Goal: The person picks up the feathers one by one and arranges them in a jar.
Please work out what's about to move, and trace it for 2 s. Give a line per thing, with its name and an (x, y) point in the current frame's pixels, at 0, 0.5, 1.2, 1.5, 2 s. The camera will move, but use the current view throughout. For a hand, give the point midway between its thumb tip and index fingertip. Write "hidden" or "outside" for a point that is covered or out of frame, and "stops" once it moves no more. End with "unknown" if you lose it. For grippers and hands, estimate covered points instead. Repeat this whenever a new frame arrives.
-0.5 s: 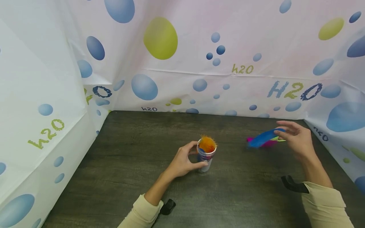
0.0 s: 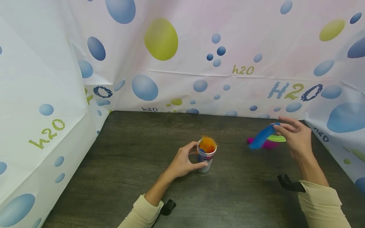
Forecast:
blue feather: (263, 136) (270, 143) (263, 143) (252, 139) (241, 134)
right hand: (278, 121) (277, 120) (272, 118) (264, 114) (250, 108)

